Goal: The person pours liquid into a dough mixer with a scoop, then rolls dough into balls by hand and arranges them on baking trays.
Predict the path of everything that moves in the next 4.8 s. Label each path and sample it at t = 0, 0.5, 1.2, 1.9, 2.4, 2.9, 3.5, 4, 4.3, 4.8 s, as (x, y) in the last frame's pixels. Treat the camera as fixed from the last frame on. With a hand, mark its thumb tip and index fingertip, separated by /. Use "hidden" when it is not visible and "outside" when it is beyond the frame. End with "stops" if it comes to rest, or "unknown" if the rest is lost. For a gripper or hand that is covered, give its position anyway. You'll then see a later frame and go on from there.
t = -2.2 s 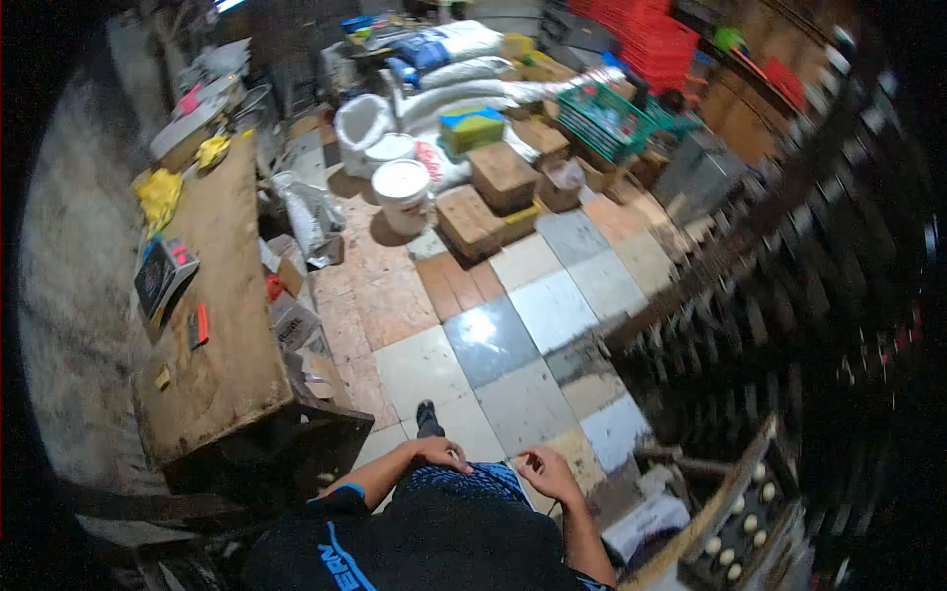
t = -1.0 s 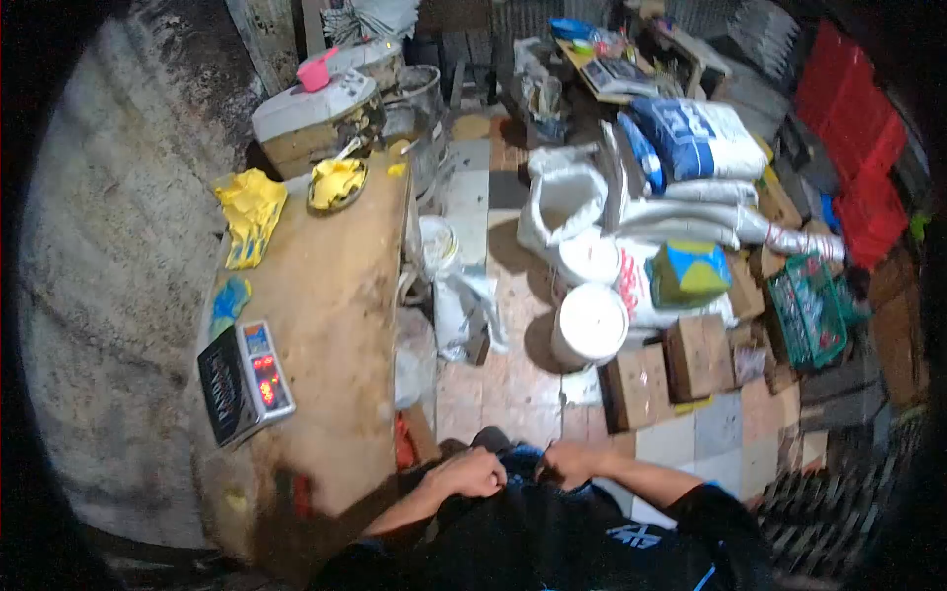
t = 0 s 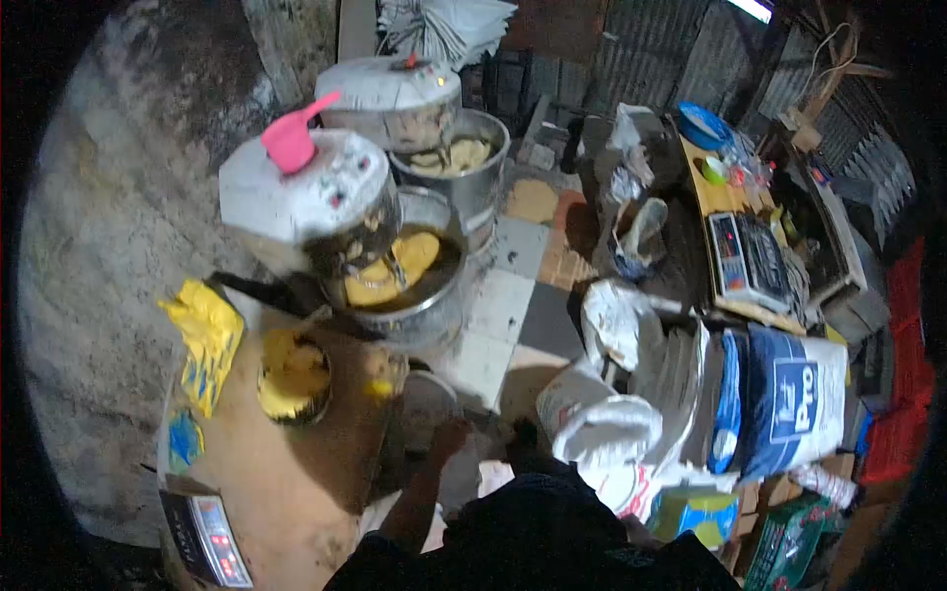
pink plastic scoop: (290, 140) (290, 140) (290, 140) (290, 140) (288, 141) (290, 141) (392, 79) (464, 109) (477, 120) (483, 126)
left hand: (471, 425)/(467, 421) (466, 394)/(461, 395) (468, 317)/(467, 326) (526, 287)/(530, 292) (535, 306)/(537, 307) (543, 310)/(540, 310) (543, 254)/(541, 266) (553, 222)/(554, 234) (548, 235)/(545, 248) (545, 234)/(538, 247)
right hand: (612, 504)/(610, 508) (625, 297)/(629, 298) (585, 245)/(584, 251) (436, 101)/(438, 103) (293, 110)/(301, 114) (293, 116)/(302, 125) (400, 57)/(413, 66) (471, 83)/(477, 91) (486, 94)/(490, 101) (496, 109)/(488, 100)

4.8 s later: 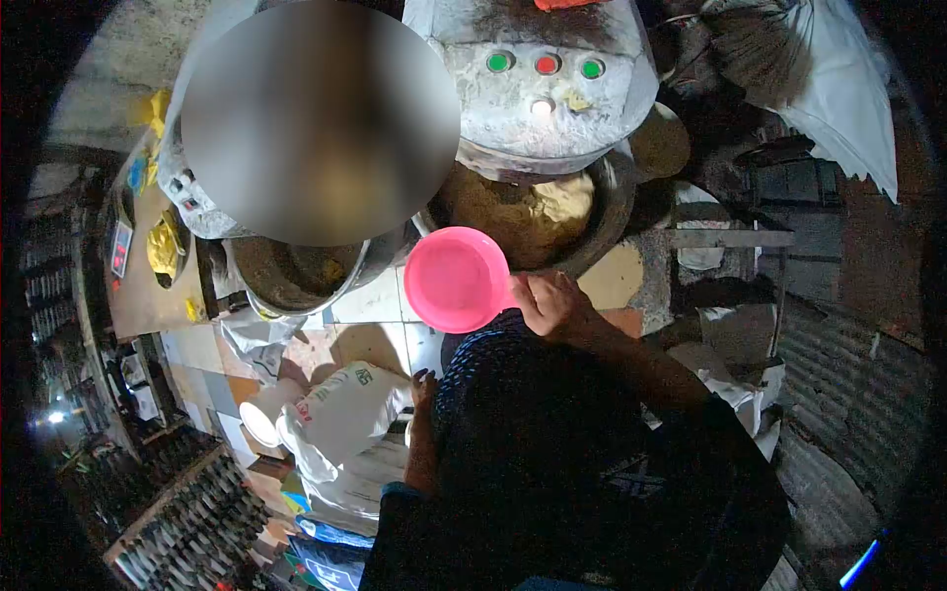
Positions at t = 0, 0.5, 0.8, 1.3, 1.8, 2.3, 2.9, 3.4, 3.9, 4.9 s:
pink plastic scoop: (457, 279) (471, 274) (475, 269) (482, 261) (482, 260) (483, 260) (481, 261) (481, 264) stops
left hand: (428, 371)/(423, 361) (430, 373)/(433, 368) stops
right hand: (527, 286)/(516, 275) (532, 284)/(520, 265) (529, 280)/(525, 264) stops

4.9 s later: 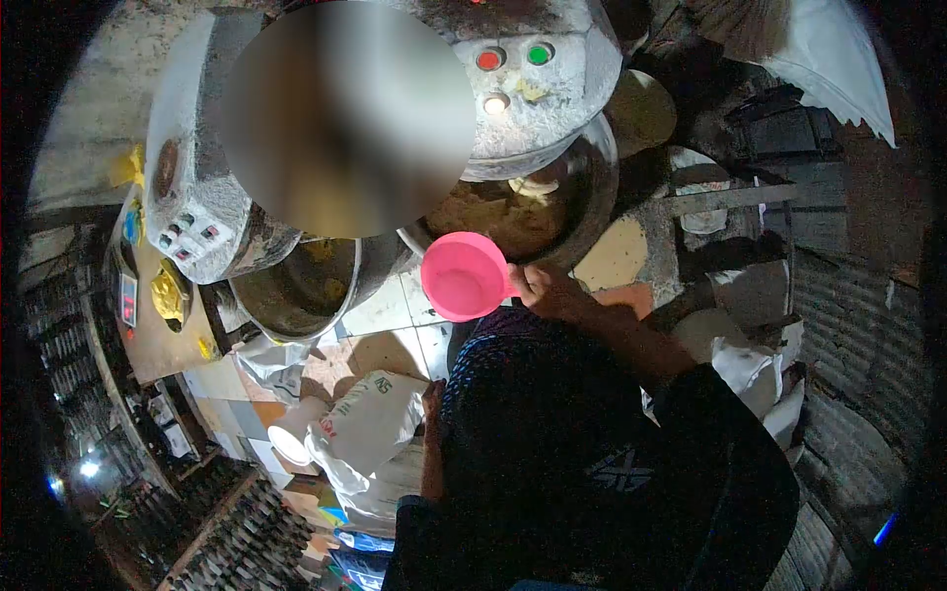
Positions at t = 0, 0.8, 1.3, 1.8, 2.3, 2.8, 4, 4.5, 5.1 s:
pink plastic scoop: (465, 275) (442, 272) (288, 192) (135, 197) (137, 166) stops
left hand: (439, 377)/(443, 377) (426, 377)/(431, 382) (425, 403)/(421, 396) (425, 436)/(428, 432) (409, 455)/(412, 454) (325, 400)/(328, 395) (229, 450)/(232, 446) (225, 448)/(228, 447) (154, 395)/(153, 395)
right hand: (522, 281)/(513, 265) (492, 259)/(494, 249) (313, 165)/(383, 165) (125, 172)/(156, 169) (132, 145)/(146, 149) (84, 152)/(87, 124) (146, 399)/(147, 398) (145, 319)/(147, 318) (144, 298)/(141, 290)

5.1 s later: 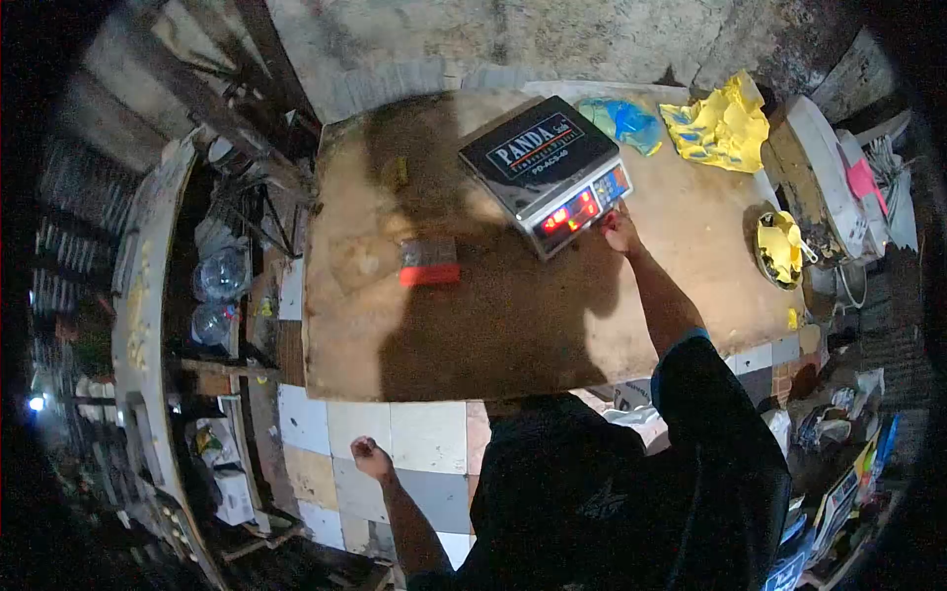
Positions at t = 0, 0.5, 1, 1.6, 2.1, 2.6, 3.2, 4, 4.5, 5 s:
Panda digital scale: (545, 174) (545, 167) (523, 162) (511, 162) (511, 162) (511, 162) (511, 162) (511, 162) hidden hidden
orange-handled dough scraper: (429, 262) (429, 262) (484, 271) (527, 242) (525, 234) (525, 234) (525, 234) (525, 234) hidden hidden
dough ball: hidden hidden hidden hidden hidden hidden hidden (138, 358) (164, 441) (174, 475)
dough ball: hidden hidden hidden hidden hidden hidden hidden hidden (143, 376) (176, 376)
left hand: (368, 436)/(367, 435) (440, 291)/(430, 289) (482, 313)/(475, 307) (448, 308)/(444, 298) (310, 500)/(307, 502) (260, 486)/(260, 485) (190, 474)/(191, 471) (139, 355)/(138, 352) (162, 432)/(164, 432) (168, 468)/(171, 466)
right hand: (605, 225)/(603, 208) (596, 213)/(594, 209) (519, 250)/(519, 243) (524, 260)/(529, 242) (324, 363)/(322, 339) (247, 315)/(251, 306) (177, 431)/(175, 427) (160, 363)/(161, 360) (146, 386)/(142, 381) (180, 385)/(175, 380)

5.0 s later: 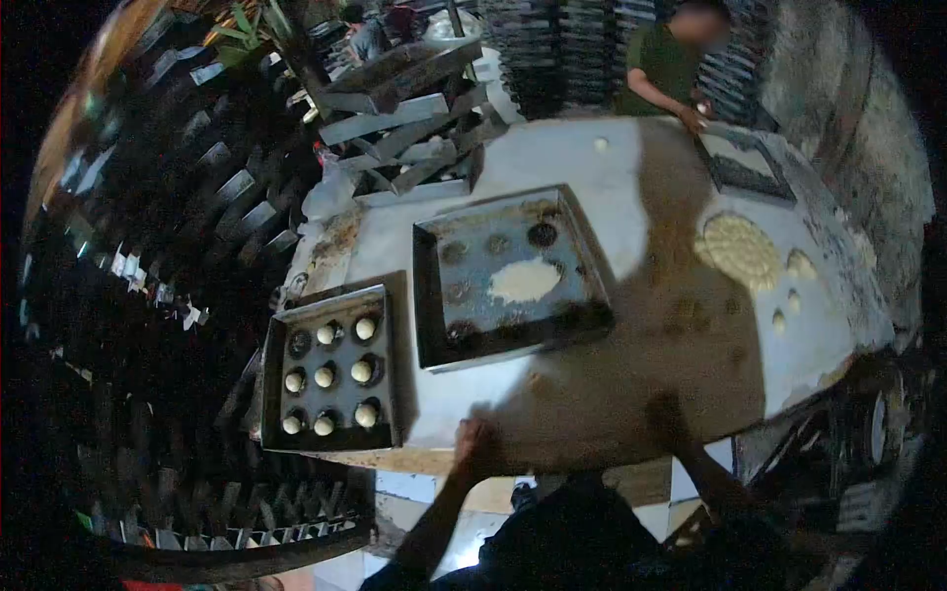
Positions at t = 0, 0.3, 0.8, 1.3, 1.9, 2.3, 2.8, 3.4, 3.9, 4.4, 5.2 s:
dough ball: (478, 433) (509, 390) (503, 406) (492, 427) (460, 404) (461, 411) (479, 427) (472, 394) stops
dough ball: (661, 406) (632, 378) (618, 394) (642, 391) (654, 341) (660, 343) (670, 381) (599, 409) (620, 377) (608, 392) (595, 385)
left hand: (491, 421)/(490, 409) (525, 381)/(516, 372) (516, 406)/(501, 387) (499, 416)/(494, 411) (473, 393)/(470, 392) (476, 408)/(471, 399) (486, 426)/(490, 416) (490, 405)/(475, 380) (473, 395)/(455, 373) (459, 397)/(441, 388) (420, 334)/(415, 336)
right hand: (648, 418)/(651, 397) (614, 398)/(619, 376) (609, 407)/(611, 388) (631, 403)/(631, 383) (641, 340)/(646, 322) (650, 337)/(657, 322) (657, 378)/(661, 371) (579, 408)/(586, 398) (597, 377)/(604, 362) (600, 393)/(599, 383) (596, 278)/(596, 272)

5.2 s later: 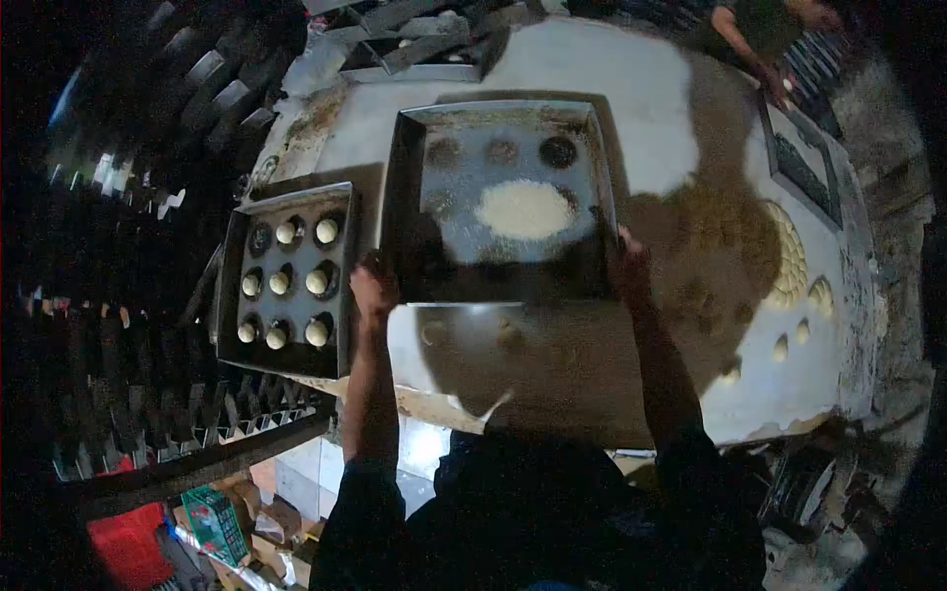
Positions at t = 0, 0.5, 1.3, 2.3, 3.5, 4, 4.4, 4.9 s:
dough ball: (570, 362) (563, 354) (563, 354) (563, 354) (545, 349) (504, 239) (363, 225) (262, 239)
left hand: (384, 251)/(379, 250) (393, 254)/(388, 253) (393, 255)/(388, 254) (390, 254)/(383, 249) (549, 344)/(552, 334) (351, 353)/(344, 340) (234, 361)/(231, 364) (239, 435)/(236, 439)
right hand: (609, 231)/(611, 223) (613, 237)/(621, 225) (625, 236)/(629, 219) (615, 237)/(617, 234) (559, 360)/(563, 332) (509, 253)/(494, 225) (359, 240)/(360, 217) (263, 242)/(254, 225)

